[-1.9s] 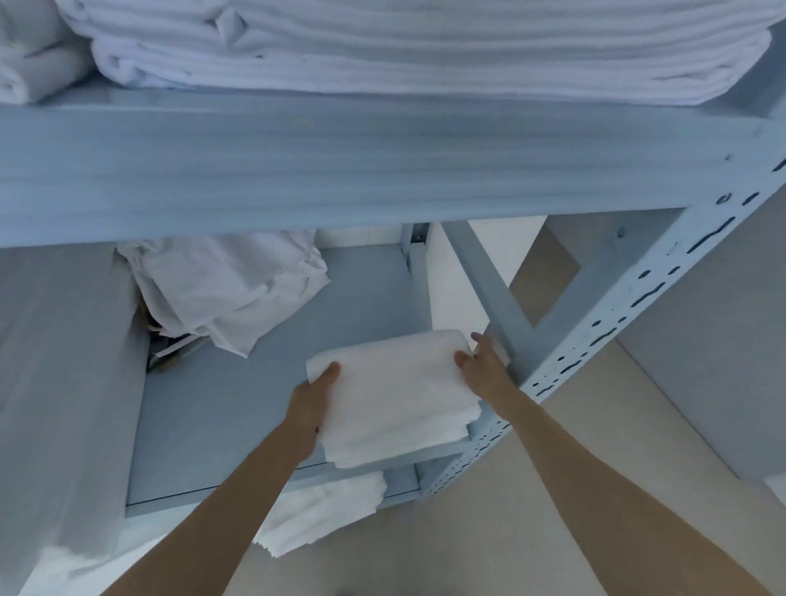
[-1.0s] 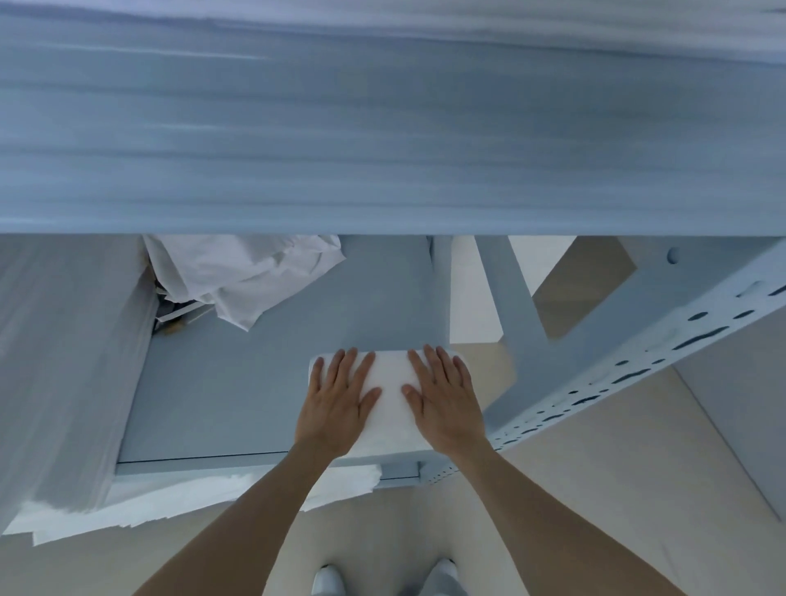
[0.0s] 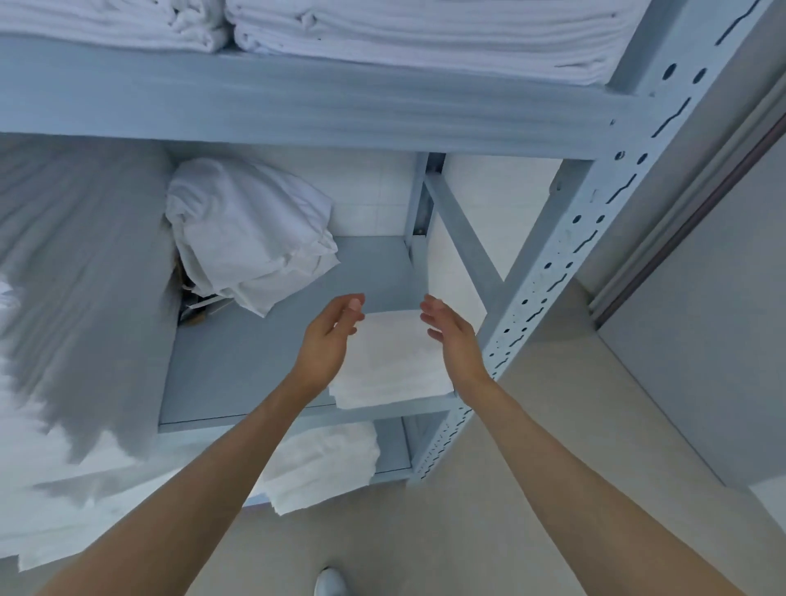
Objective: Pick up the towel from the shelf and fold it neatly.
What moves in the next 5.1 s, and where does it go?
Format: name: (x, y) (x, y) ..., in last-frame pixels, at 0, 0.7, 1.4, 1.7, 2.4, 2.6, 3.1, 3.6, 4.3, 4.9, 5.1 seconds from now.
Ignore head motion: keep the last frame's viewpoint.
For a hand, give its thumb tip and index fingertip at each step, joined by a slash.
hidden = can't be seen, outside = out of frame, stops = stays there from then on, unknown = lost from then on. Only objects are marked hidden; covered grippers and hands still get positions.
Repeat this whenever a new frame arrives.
folded white towel: (393, 358) (393, 358) (393, 358) (393, 358) (393, 358) (394, 358) (387, 362) (371, 379) (363, 387) (457, 418) (538, 462)
left hand: (352, 300)/(364, 299) (260, 384)/(304, 362) (364, 400)/(399, 396) (366, 401)/(392, 396) (354, 332)/(347, 324) (361, 350)/(343, 336) (353, 349)/(339, 369) (328, 359)/(326, 378) (316, 369)/(318, 378) (400, 402)/(399, 392) (491, 448)/(481, 429)
right hand: (434, 306)/(424, 300) (491, 388)/(465, 365) (532, 415)/(510, 394) (530, 411)/(513, 397) (452, 353)/(459, 341) (445, 350)/(459, 343) (436, 350)/(438, 353) (426, 364)/(423, 388) (415, 371)/(403, 385) (545, 445)/(515, 441) (672, 521)/(624, 500)

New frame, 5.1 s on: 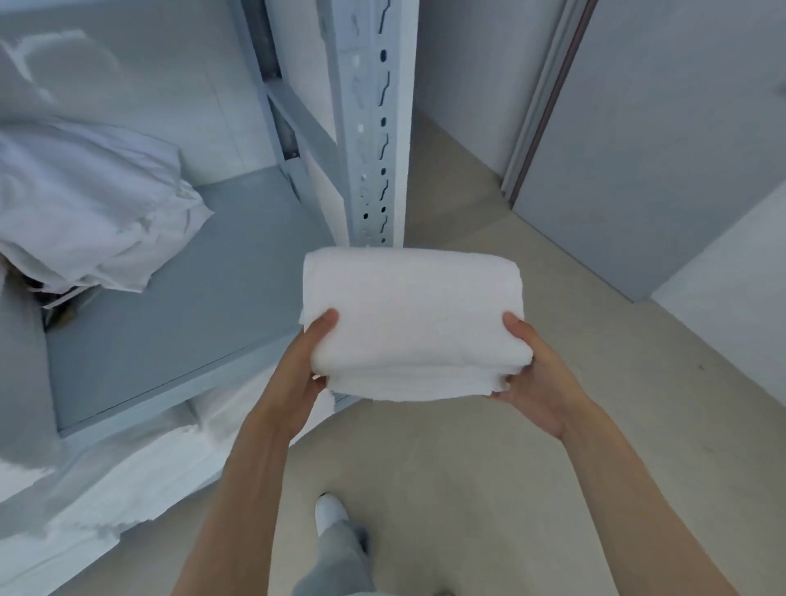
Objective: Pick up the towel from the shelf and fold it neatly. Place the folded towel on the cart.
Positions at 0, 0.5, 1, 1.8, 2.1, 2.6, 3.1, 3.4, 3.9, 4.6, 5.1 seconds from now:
folded white towel: (415, 322) (565, 308) (601, 155) (565, 26) outside outside outside outside outside outside outside
left hand: (335, 316)/(341, 308) (522, 286)/(507, 286) (566, 117)/(553, 123) outside outside outside outside outside outside outside outside
right hand: (501, 319)/(473, 320) (713, 315)/(658, 311) (710, 137)/(665, 153) outside/(609, 13) outside outside outside outside outside outside outside

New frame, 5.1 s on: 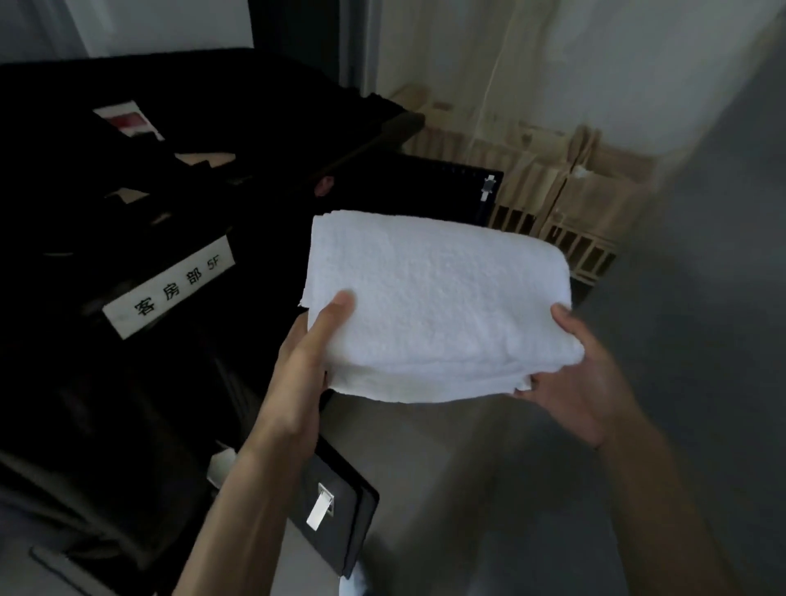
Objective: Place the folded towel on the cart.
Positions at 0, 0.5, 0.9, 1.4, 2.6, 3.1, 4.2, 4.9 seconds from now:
folded white towel: (438, 305) (392, 254) (399, 241) (381, 265) (271, 275) (262, 279) (286, 254) (342, 200)
left hand: (348, 298)/(356, 296) (338, 246)/(335, 267) (377, 241)/(363, 267) (353, 290)/(347, 304) (238, 295)/(225, 303) (224, 301)/(201, 313) (265, 260)/(254, 266) (289, 274)/(256, 276)
right hand: (542, 310)/(509, 323) (461, 239)/(434, 258) (437, 227)/(413, 244) (402, 241)/(392, 259) (290, 254)/(280, 265) (279, 256)/(279, 267) (272, 250)/(262, 246) (262, 248)/(250, 252)

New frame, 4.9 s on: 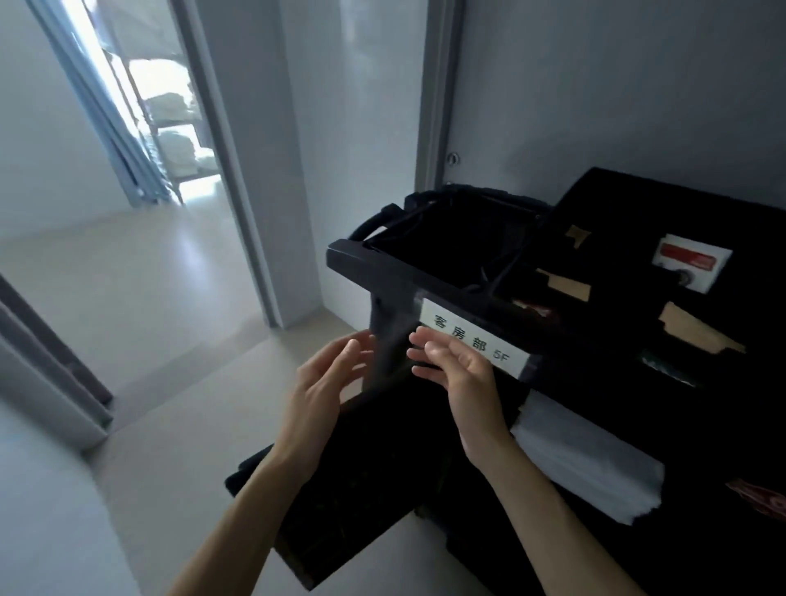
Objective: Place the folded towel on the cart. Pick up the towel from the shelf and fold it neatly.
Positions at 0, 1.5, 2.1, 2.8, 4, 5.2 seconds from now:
left hand: (353, 346)/(374, 335) (161, 234)/(181, 233) (126, 170)/(141, 171) (76, 130)/(92, 133) (81, 79)/(91, 84) (194, 77)/(198, 80)
right hand: (429, 346)/(414, 334) (222, 244)/(220, 241) (198, 201)/(194, 197) (157, 140)/(150, 138) (139, 99)/(134, 99) (224, 84)/(221, 83)

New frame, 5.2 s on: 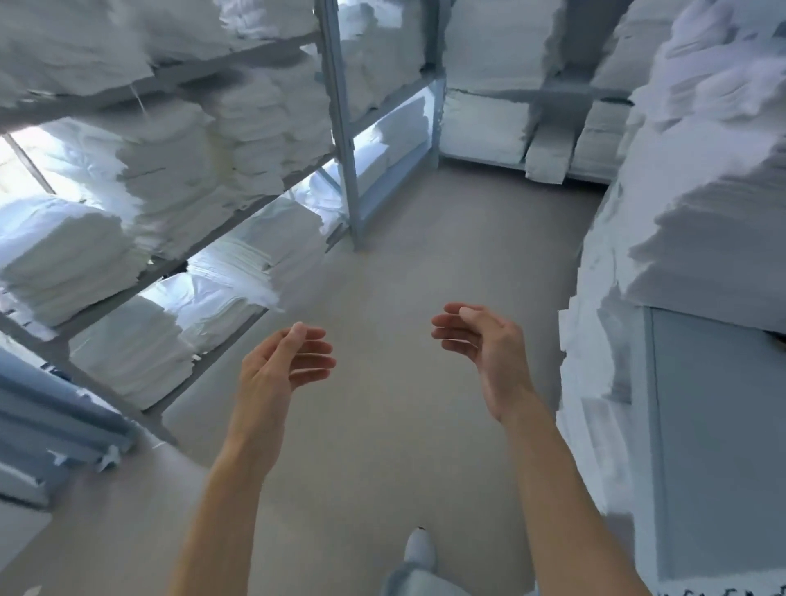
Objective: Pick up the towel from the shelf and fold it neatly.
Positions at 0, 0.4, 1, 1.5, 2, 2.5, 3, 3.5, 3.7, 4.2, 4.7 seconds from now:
loose thin white cloth: hidden outside outside outside outside outside outside outside outside outside (738, 137)
left hand: (297, 330)/(324, 340) (395, 187)/(411, 195) (574, 154)/(581, 171) (699, 184)/(695, 204) outside outside outside outside outside outside (734, 300)/outside
right hand: (463, 315)/(443, 314) (514, 212)/(500, 209) (630, 212)/(621, 204) (738, 266)/(728, 258) outside outside outside outside outside outside outside

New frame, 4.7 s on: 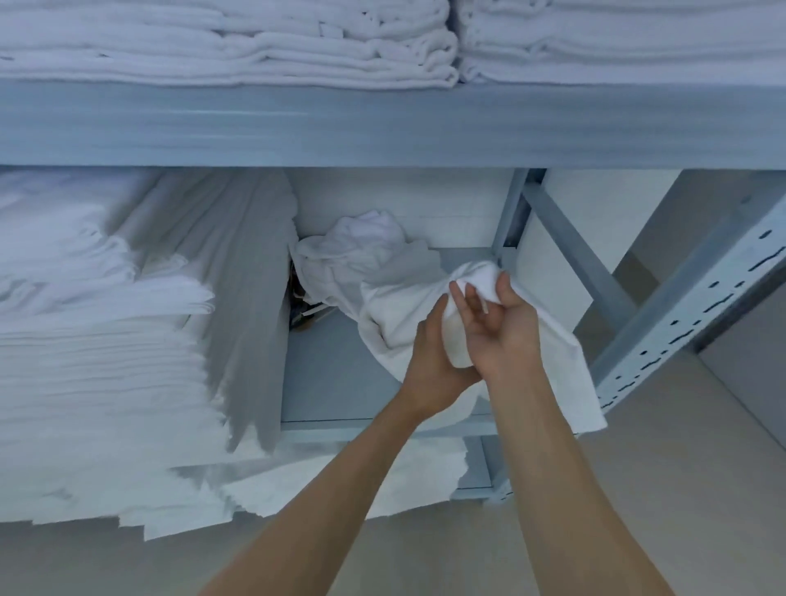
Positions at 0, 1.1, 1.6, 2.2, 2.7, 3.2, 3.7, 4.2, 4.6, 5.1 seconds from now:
loose thin white cloth: (473, 332) (461, 493) (355, 591) outside outside outside outside outside outside outside
left hand: (481, 362)/(459, 297) (357, 493)/(373, 481) outside unknown
right hand: (489, 269)/(476, 270) (563, 539)/(600, 524) outside unknown

